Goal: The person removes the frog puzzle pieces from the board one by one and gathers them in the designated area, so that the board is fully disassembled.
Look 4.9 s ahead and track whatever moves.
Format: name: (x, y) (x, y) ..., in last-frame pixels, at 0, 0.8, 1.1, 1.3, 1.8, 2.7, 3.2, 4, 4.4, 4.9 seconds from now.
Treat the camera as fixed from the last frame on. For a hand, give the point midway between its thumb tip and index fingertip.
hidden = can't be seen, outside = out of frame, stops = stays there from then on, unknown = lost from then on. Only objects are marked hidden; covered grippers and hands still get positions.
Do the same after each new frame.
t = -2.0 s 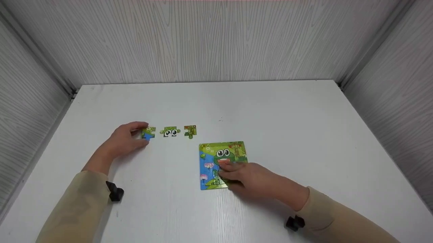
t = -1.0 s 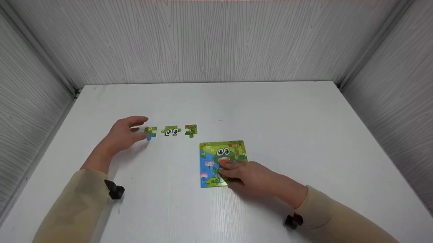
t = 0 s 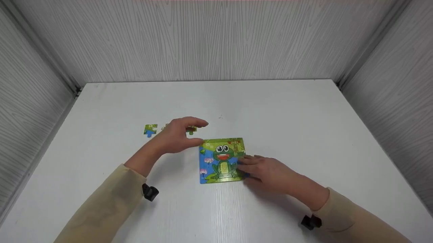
left hand: (203, 130) (227, 150) (229, 152) (229, 153) (228, 155) (228, 155) (229, 154) (230, 152) stops

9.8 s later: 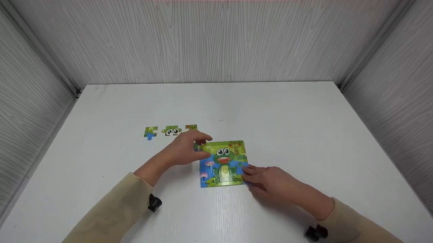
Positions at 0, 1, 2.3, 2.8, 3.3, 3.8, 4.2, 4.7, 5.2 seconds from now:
left hand: (208, 144) (221, 156) (221, 156) (221, 156) (220, 154) (220, 155) (221, 158) (221, 157) (217, 151)
right hand: (244, 178) (243, 178) (232, 181) stops

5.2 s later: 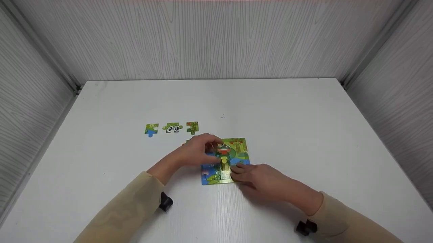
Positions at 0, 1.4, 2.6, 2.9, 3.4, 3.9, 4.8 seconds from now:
frog mouth puzzle piece: (223, 153) (178, 144) (170, 146) stops
left hand: (219, 149) (171, 143) (164, 143) (164, 143) (164, 142) (181, 135) (213, 156)

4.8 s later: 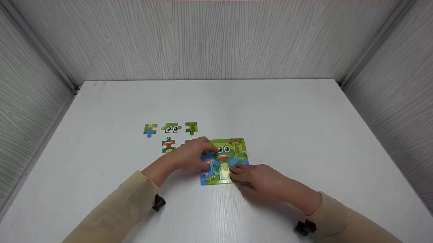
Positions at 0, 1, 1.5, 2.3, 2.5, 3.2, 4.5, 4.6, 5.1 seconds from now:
blue puzzle piece with pink lotus: (211, 160) (211, 160) (211, 160) (210, 159) (210, 159) (209, 157) (172, 139) (169, 139) (150, 141)
left hand: (212, 157) (211, 158) (211, 158) (212, 158) (211, 158) (209, 155) (170, 136) (167, 136) (148, 138)
right hand: (232, 178) (226, 178) (219, 182) stops

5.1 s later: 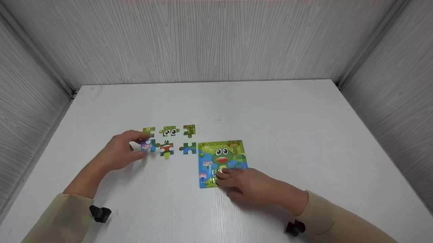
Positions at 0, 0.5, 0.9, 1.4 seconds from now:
blue puzzle piece with pink lotus: (148, 145) (141, 151) stops
left hand: (146, 142) (138, 147) stops

